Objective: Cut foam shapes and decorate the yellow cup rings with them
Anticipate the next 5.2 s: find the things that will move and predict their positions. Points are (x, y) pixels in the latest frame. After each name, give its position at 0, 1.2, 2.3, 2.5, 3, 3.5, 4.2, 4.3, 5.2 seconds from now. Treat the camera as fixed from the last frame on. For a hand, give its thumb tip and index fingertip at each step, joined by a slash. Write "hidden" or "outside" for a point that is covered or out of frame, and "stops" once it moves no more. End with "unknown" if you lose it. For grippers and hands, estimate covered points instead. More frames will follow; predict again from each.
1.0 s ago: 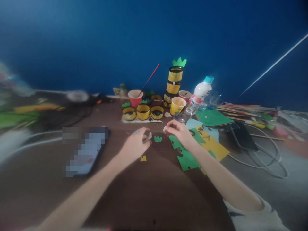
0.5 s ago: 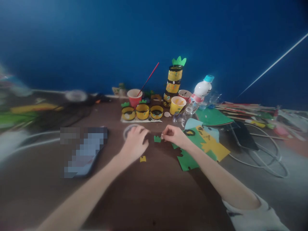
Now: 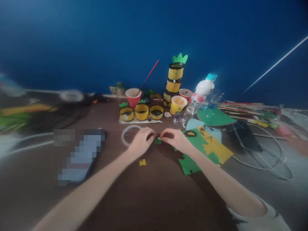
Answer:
small white piece of tape: (159, 138) (158, 141) stops
left hand: (154, 136)/(157, 138) (157, 139)/(157, 141) (157, 141)/(155, 144) (157, 141)/(155, 144) (156, 142)/(154, 144) (156, 142)/(155, 144) (156, 143)/(155, 144) (156, 143)/(155, 143) (156, 142)/(154, 137)

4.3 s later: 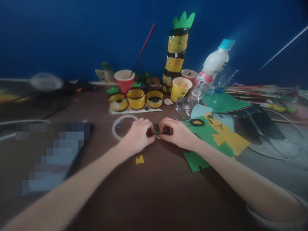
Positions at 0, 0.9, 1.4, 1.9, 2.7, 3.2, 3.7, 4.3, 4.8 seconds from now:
small green foam leaf crown: (157, 132) (158, 131) (157, 133) (158, 127) (160, 124) (158, 127) (158, 128) (156, 123) (157, 120)
small white piece of tape: (158, 137) (157, 135) (157, 136) (159, 131) (159, 127) hidden hidden (163, 121) (176, 115)
left hand: (154, 135)/(153, 136) (154, 134)/(152, 128) (152, 133)/(154, 130) (157, 129)/(153, 133) (155, 128)/(154, 132) (156, 129)/(156, 132) (156, 129)/(156, 132) (153, 128)/(154, 131) (153, 125)/(154, 128)
right hand: (161, 136)/(163, 134) (160, 135)/(159, 130) (160, 134)/(163, 132) (161, 129)/(160, 124) (165, 126)/(162, 120) (162, 128)/(159, 128) (162, 128)/(159, 130) (170, 119)/(166, 120) (177, 113)/(175, 114)

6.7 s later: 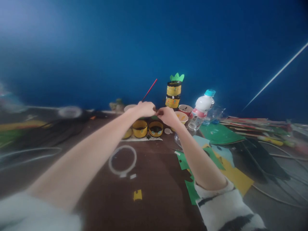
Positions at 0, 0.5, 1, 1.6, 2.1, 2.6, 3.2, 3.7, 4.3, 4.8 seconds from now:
small green foam leaf crown: (156, 114) (156, 116) (156, 117) (157, 119) (157, 119) (157, 119) (155, 118) stops
left hand: (155, 113)/(155, 115) (155, 120)/(155, 118) (154, 122)/(154, 118) (155, 122)/(153, 118) (155, 122)/(154, 119) (154, 123)/(153, 119) (150, 115)/(150, 116) (144, 111)/(150, 112) (167, 162)/(163, 164) (166, 160)/(162, 160)
right hand: (160, 116)/(156, 116) (160, 117)/(156, 118) (161, 117)/(157, 118) (160, 119)/(158, 118) (160, 119)/(157, 117) (159, 122)/(157, 117) stops

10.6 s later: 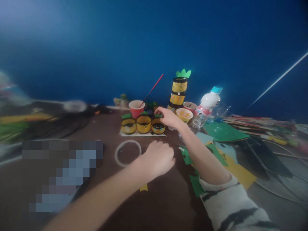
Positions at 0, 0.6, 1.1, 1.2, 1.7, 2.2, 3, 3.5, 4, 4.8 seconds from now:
left hand: (174, 158)/(168, 158) (174, 158)/(168, 158) (174, 157)/(168, 158) (174, 158)/(168, 158) (174, 158)/(168, 156) (174, 158)/(168, 157) (170, 156)/(168, 154) (161, 155)/(158, 156) (155, 153)/(153, 155) (157, 156)/(154, 157)
right hand: (163, 119)/(155, 115) (163, 119)/(154, 115) (162, 119)/(154, 114) (162, 120)/(154, 114) (168, 107)/(164, 106) (170, 108)/(167, 108) (172, 147)/(166, 146) (197, 131)/(193, 135) (211, 136)/(207, 133) (213, 137)/(207, 132)

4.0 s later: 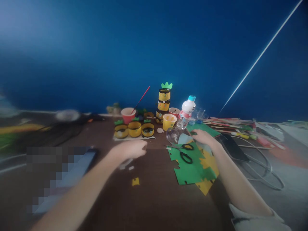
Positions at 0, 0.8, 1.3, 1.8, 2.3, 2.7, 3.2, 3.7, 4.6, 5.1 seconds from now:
clear plastic bottle with white label: (67, 116) (67, 116) (67, 116) (67, 116) (67, 116) (67, 116) (65, 118) (92, 123) (149, 135) (155, 142)
left hand: (144, 151)/(143, 153) (146, 154)/(144, 155) (147, 154)/(145, 155) (144, 153)/(141, 158) (145, 152)/(141, 157) (102, 110)/(104, 112) (79, 117)/(75, 115) unknown
right hand: (192, 136)/(189, 133) (194, 136)/(190, 133) (196, 137)/(192, 132) (201, 137)/(195, 133) (198, 136)/(194, 134) (196, 135)/(194, 134) (194, 134)/(193, 134) (194, 134)/(193, 134) (163, 145)/(155, 139) (159, 158)/(149, 151)

